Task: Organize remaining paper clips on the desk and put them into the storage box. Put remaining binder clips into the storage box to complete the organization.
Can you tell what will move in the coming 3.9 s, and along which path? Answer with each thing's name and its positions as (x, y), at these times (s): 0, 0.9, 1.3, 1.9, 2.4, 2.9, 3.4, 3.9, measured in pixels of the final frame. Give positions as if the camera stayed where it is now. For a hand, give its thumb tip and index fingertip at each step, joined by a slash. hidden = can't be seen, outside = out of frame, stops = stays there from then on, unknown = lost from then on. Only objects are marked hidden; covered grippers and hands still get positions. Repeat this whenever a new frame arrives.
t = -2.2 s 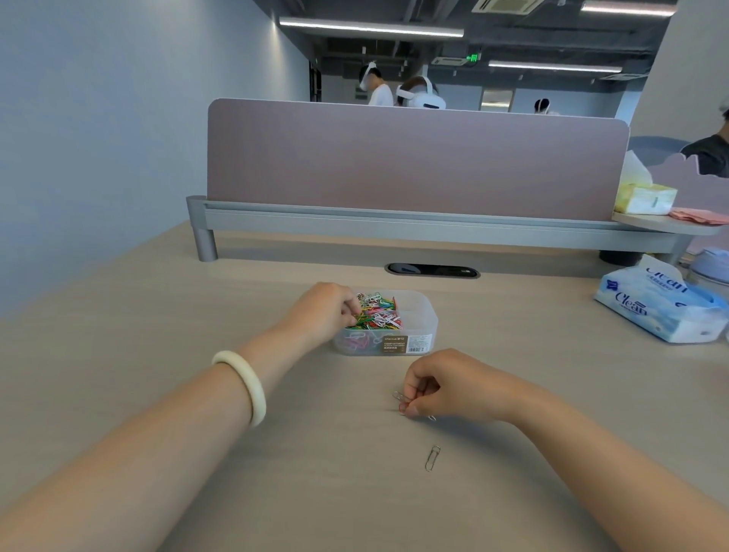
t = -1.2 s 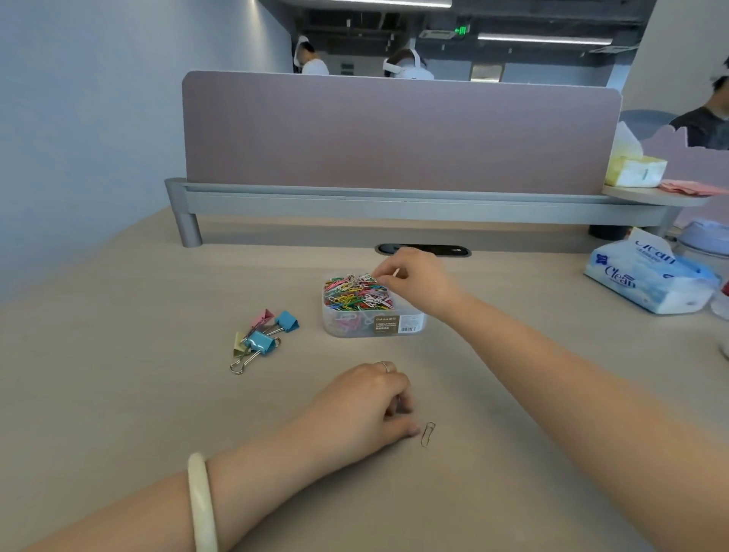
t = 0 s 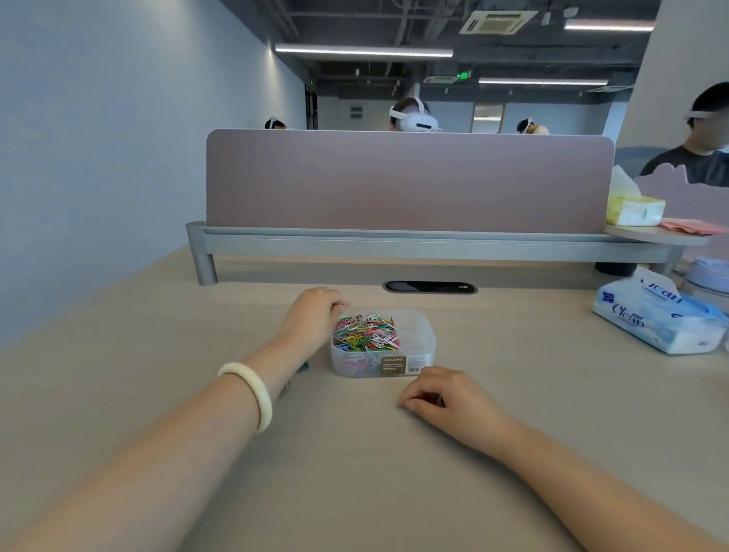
yellow binder clip: hidden (255, 388) (255, 389) (311, 335) (370, 300) (407, 322) (406, 323) (402, 333)
blue binder clip: hidden (301, 400) (339, 393) (413, 310) (407, 324) stops
left hand: (340, 301)/(346, 302) (250, 382)/(252, 371) (260, 398)/(265, 387) (305, 324)/(325, 324) (371, 295)/(376, 291) (419, 300)/(410, 307) (419, 307)/(413, 304) (394, 299)/(392, 298)
right hand: (405, 401)/(397, 404) (300, 415)/(303, 398) (329, 402)/(322, 364) (404, 297)/(414, 305) (399, 302)/(395, 302) (441, 295)/(427, 304) (442, 298)/(428, 305) (431, 301)/(428, 305)

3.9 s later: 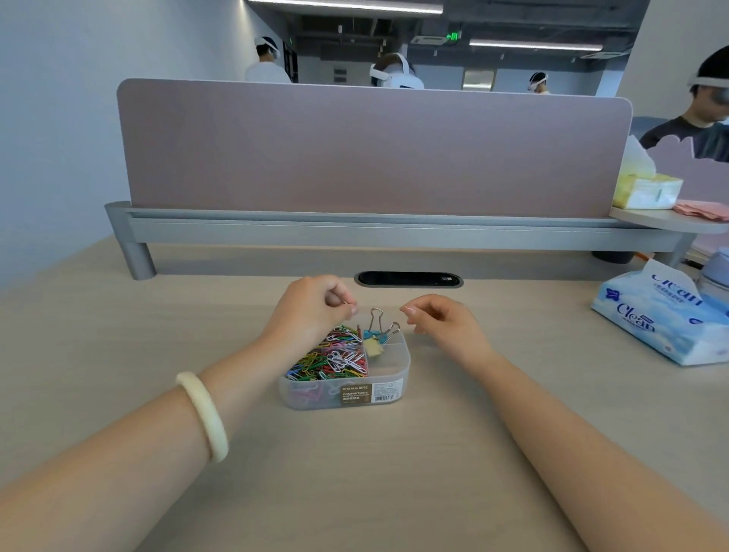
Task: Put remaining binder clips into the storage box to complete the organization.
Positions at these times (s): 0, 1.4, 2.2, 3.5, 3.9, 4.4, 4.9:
blue binder clip: hidden (272, 376) (386, 355) (385, 367) stops
pink binder clip: hidden (193, 387) (279, 378) hidden hidden hidden hidden
left hand: (360, 306)/(357, 305) (224, 404)/(216, 381) (290, 347)/(295, 329) (395, 342)/(392, 310) (330, 327)/(325, 306) (311, 324)/(310, 304) (309, 340)/(312, 326)
right hand: (406, 306)/(403, 311) (263, 379)/(254, 359) (377, 334)/(384, 341) (390, 320)/(398, 320) (387, 316)/(397, 322) (372, 309)/(372, 301) (380, 342)/(385, 339)

